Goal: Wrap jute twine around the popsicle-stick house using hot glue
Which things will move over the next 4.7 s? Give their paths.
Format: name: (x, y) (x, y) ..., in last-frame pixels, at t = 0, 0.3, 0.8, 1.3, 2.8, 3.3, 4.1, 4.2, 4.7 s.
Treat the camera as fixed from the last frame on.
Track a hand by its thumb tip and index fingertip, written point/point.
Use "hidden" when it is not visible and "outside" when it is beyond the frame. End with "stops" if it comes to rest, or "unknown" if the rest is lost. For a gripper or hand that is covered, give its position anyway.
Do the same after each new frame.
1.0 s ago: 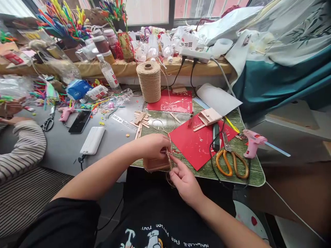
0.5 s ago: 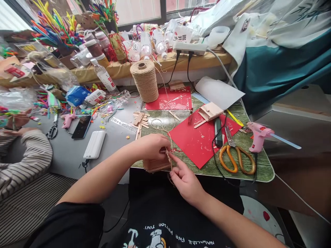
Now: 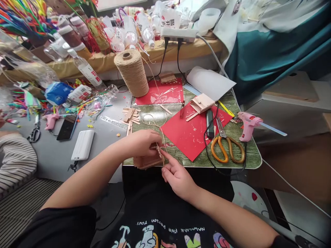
twine-wrapped popsicle-stick house: (148, 158) (149, 159) (149, 160) (155, 153) (157, 152) (156, 160) (159, 162) stops
jute twine strand: (162, 156) (163, 157) (163, 161) (166, 158) (172, 151) (169, 143) (169, 141) (170, 141) (167, 145)
left hand: (155, 150)/(160, 149) (155, 150)/(160, 149) (154, 149)/(159, 149) (153, 147)/(159, 145) (159, 154)/(159, 136) (157, 153)/(149, 143) (156, 153)/(167, 150) stops
right hand: (163, 169)/(161, 150) (164, 170)/(161, 151) (164, 176)/(163, 152) (168, 170)/(164, 150) (174, 150)/(173, 152) (168, 143)/(170, 144) (170, 141)/(171, 142) (173, 141)/(172, 142) (172, 150)/(166, 149)

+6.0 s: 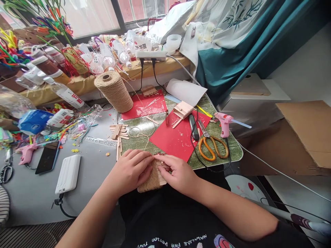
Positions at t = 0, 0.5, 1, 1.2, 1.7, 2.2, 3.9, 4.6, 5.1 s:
pink hot glue gun: (224, 122) (224, 122) (224, 122) (224, 122) (224, 122) (224, 122) (185, 158) (178, 159) (178, 159)
jute twine strand: (155, 156) (156, 156) (160, 170) (163, 152) (152, 144) (158, 150) stops
right hand: (160, 167)/(152, 157) (160, 164)/(155, 158) (166, 178)/(160, 173) (169, 157)/(164, 153) (154, 142)/(152, 144) (161, 147)/(158, 141) (181, 164)/(170, 154) (176, 167)/(169, 164) (176, 167)/(172, 167)

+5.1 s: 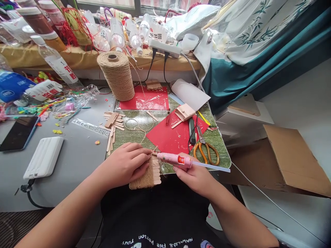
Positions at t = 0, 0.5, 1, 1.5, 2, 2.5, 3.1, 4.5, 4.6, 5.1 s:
pink hot glue gun: (178, 161) (178, 161) (179, 163) (180, 167) (181, 168) (180, 169) (181, 175) (223, 132) stops
right hand: (174, 168)/(170, 167) (173, 168)/(165, 162) (176, 170)/(165, 165) (178, 174)/(169, 170) (178, 175)/(171, 173) (178, 176)/(170, 173) (179, 181)/(175, 182) (225, 142)/(229, 139) (231, 148)/(237, 149) (158, 150)/(152, 145)

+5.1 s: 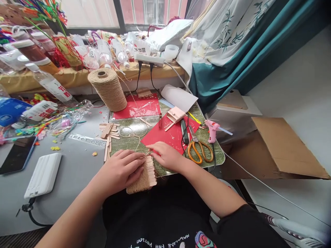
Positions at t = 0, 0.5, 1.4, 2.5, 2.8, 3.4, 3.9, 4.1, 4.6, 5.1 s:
jute twine strand: (148, 151) (146, 152) (144, 152) (146, 158) (146, 158) (147, 159) (146, 159) (146, 159) (146, 161) (147, 166)
left hand: (140, 168)/(146, 163) (140, 167)/(145, 162) (139, 161)/(146, 158) (141, 162)/(144, 160) (139, 165)/(146, 162) (140, 166)/(146, 162) (140, 165)/(146, 162) (141, 163)/(144, 162) (143, 160)/(148, 160) (143, 159)/(146, 160)
right hand: (152, 154)/(145, 149) (148, 150)/(143, 149) (144, 151)/(139, 151) (151, 164)/(145, 164) (151, 165)/(145, 162) (150, 165)/(145, 158) (152, 167)/(143, 159) (152, 167)/(142, 160) (153, 171)/(143, 163) (153, 173)/(144, 171)

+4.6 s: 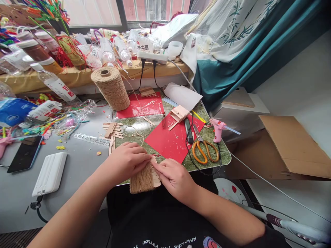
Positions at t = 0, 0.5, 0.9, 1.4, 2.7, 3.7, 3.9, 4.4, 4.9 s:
twine-wrapped popsicle-stick house: (144, 176) (145, 176) (143, 176) (144, 176) (145, 176) (142, 174) (141, 175) (138, 172) (140, 172)
jute twine strand: (152, 161) (152, 166) (151, 169) (152, 172) (153, 175) (150, 174) (151, 174) (148, 172) (158, 181)
left hand: (148, 161)/(153, 160) (148, 159)/(151, 160) (152, 157)/(148, 160) (143, 161)/(146, 161) (145, 190)/(151, 165) (111, 150)/(112, 154) (132, 160)/(127, 160) (120, 141)/(118, 148) (144, 180)/(152, 169)
right hand: (158, 171)/(148, 163) (159, 173)/(150, 171) (159, 179)/(148, 175) (160, 183)/(150, 176) (161, 192)/(152, 178) (158, 191)/(149, 175) (158, 191)/(150, 174) (154, 190)/(147, 172) (156, 205)/(147, 182)

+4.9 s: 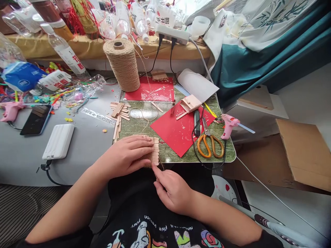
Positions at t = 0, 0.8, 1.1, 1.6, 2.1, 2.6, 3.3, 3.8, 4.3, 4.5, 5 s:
twine-wrapped popsicle-stick house: (145, 152) (145, 147) (144, 152) (142, 149) (143, 150) (145, 149) (145, 147) (140, 152) (138, 147) stops
jute twine strand: (161, 163) (156, 156) (153, 149) (152, 144) (153, 147) (155, 155) (153, 156) (159, 143) (156, 142) (157, 143) (154, 158)
left hand: (147, 161)/(157, 151) (147, 160)/(153, 141) (147, 150)/(147, 134) (143, 136)/(144, 136) (151, 164)/(154, 135) (150, 160)/(154, 136) (149, 158)/(154, 141) (142, 140)/(145, 134) (138, 135)/(139, 126) (144, 145)/(148, 135) (144, 145)/(146, 137)
right hand: (156, 185)/(151, 162) (158, 176)/(154, 157) (160, 167)/(152, 150) (158, 157)/(150, 142) (156, 161)/(150, 146) (159, 174)/(153, 156) (158, 169)/(153, 156) (158, 159)/(149, 143) (154, 159)/(148, 142) (154, 159)/(147, 143) (156, 164)/(151, 153)

